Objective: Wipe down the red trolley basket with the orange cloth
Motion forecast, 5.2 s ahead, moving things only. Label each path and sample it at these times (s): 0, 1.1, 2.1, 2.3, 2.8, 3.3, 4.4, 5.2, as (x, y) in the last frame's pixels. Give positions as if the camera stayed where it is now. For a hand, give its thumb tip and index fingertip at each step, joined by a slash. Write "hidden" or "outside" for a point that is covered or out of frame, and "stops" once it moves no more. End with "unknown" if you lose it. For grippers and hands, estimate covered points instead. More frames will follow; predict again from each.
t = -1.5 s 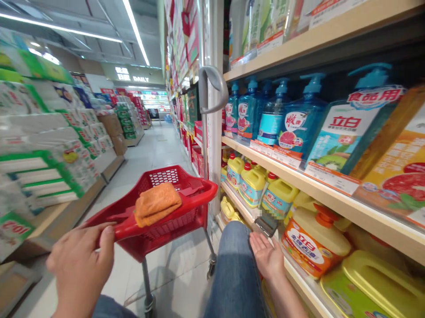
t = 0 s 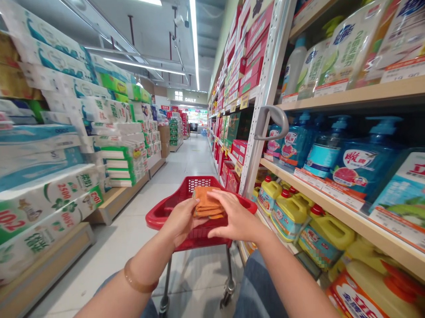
orange cloth: (207, 202) (205, 202) (211, 207) (208, 204) (221, 191) (213, 191) (218, 196) (221, 198)
red shopping trolley: (201, 216) (201, 216) (202, 214) (202, 216) (201, 207) (198, 204) (193, 204) (190, 211)
left hand: (203, 200)/(206, 197) (208, 200)/(207, 204) (179, 226)/(172, 222) (181, 224)/(172, 220) (191, 214)/(180, 213) (195, 212)/(192, 210) (207, 204)/(204, 202) (198, 205)/(192, 212)
right hand: (207, 232)/(206, 193) (206, 207)/(209, 179) (209, 210)/(214, 193) (207, 206)/(212, 192) (219, 193)/(219, 184) (212, 191)/(211, 183) (218, 196)/(218, 188) (220, 198)/(221, 189)

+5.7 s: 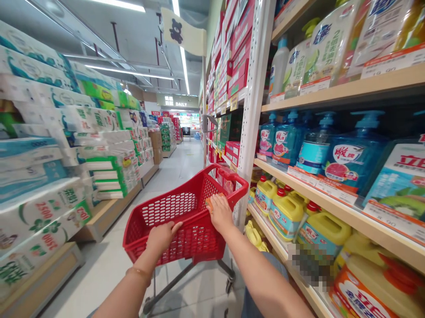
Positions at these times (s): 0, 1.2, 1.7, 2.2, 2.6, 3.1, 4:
orange cloth: (209, 204) (194, 218) (199, 221) (198, 233) (206, 229) (214, 225) (209, 227)
red shopping trolley: (184, 221) (191, 214) (191, 213) (194, 211) (190, 209) (190, 208) (183, 212)
left hand: (183, 222)/(174, 231) (176, 246)/(170, 256) (186, 251)/(181, 255) (189, 241)/(184, 244) (190, 240)/(185, 243) (204, 239)/(199, 243) (207, 229)/(203, 226)
right hand: (206, 208)/(207, 199) (192, 222)/(192, 212) (197, 224)/(196, 215) (197, 239)/(197, 226) (205, 233)/(204, 222) (213, 230)/(213, 219) (211, 230)/(213, 218)

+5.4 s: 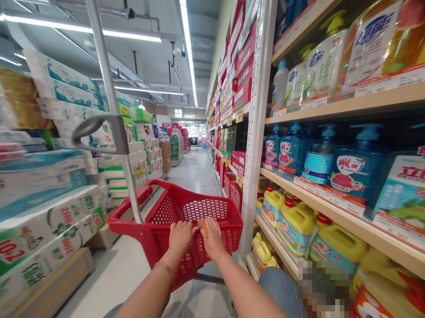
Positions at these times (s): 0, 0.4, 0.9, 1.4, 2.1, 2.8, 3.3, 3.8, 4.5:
orange cloth: (203, 226) (197, 224) (203, 222) (202, 222) (197, 222) (214, 220) (221, 212) (222, 224) (217, 216)
red shopping trolley: (183, 228) (179, 229) (182, 231) (187, 230) (193, 230) stops
left hand: (195, 226)/(189, 230) (188, 225)/(181, 228) (194, 227)/(191, 229) (196, 226)/(197, 223) (182, 235)/(173, 235) (192, 244)/(184, 241) (208, 245)/(205, 235) (218, 239)/(213, 227) (196, 228)/(183, 211)
right hand: (205, 230)/(207, 218) (200, 229)/(202, 217) (205, 225)/(205, 214) (201, 225)/(200, 215) (198, 226)/(196, 214) (210, 219)/(208, 211) (224, 215)/(221, 207) (224, 228)/(221, 213) (214, 222)/(216, 207)

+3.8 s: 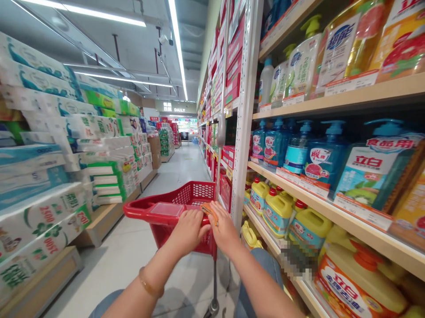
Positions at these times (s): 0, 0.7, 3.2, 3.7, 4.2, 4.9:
orange cloth: (211, 212) (206, 205) (206, 202) (208, 199) (210, 200) (212, 199)
left hand: (207, 225)/(203, 216) (186, 217)/(174, 202) unknown
right hand: (212, 215)/(209, 203) (203, 211)/(205, 197) (207, 203)/(205, 194) stops

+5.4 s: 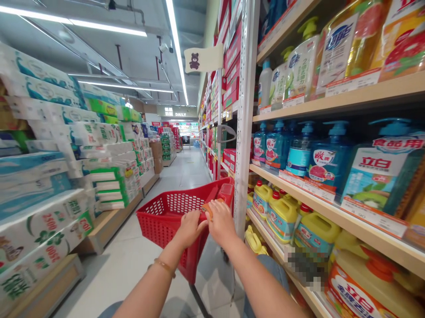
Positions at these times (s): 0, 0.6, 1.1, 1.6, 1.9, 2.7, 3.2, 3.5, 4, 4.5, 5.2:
orange cloth: (208, 210) (208, 210) (209, 204) (206, 209) (195, 219) (190, 232) (196, 231) (200, 240) (210, 235) (210, 234) (213, 233)
red shopping trolley: (186, 223) (178, 228) (181, 230) (185, 224) (188, 224) (190, 223) (190, 223) (191, 224) (193, 219) (190, 219) (185, 220)
left hand: (207, 219)/(203, 216) (197, 218)/(193, 221) (189, 223)/(184, 228) (186, 231)/(178, 237) (186, 233)/(183, 241) (183, 252)/(180, 261) (187, 256)/(181, 259) (195, 252)/(191, 254) (197, 251)/(192, 255) (199, 250)/(196, 250) (208, 237)/(203, 234)
right hand: (209, 212)/(208, 202) (208, 213)/(207, 203) (207, 209)/(207, 201) (200, 217)/(199, 208) (195, 223)/(194, 214) (192, 235)/(189, 224) (198, 238)/(194, 226) (201, 243)/(198, 231) (212, 240)/(210, 229) (210, 239)/(210, 227) (215, 237)/(215, 225)

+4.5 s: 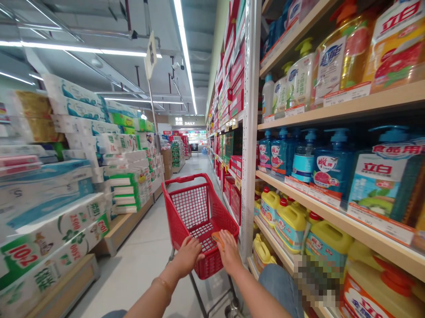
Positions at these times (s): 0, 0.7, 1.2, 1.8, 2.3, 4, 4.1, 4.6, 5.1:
orange cloth: (217, 238) (220, 237) (223, 232) (218, 224) (200, 224) (204, 220) (200, 221) (205, 224) (215, 223)
red shopping trolley: (198, 223) (194, 224) (186, 229) (179, 235) (182, 237) (193, 231) (194, 233) (190, 233) (187, 230)
left hand: (206, 254)/(203, 253) (215, 241)/(210, 238) (204, 233)/(198, 233) (190, 230)/(184, 232) (187, 228)/(187, 232) (175, 236)/(163, 241) (177, 235)/(166, 242) (183, 239)/(172, 242) (195, 241)/(185, 237)
right hand: (217, 243)/(216, 231) (222, 241)/(221, 230) (222, 235)/(223, 226) (217, 227)/(218, 219) (202, 227)/(203, 218) (204, 221)/(202, 214) (200, 223)/(197, 215) (202, 224)/(200, 216) (213, 220)/(212, 211)

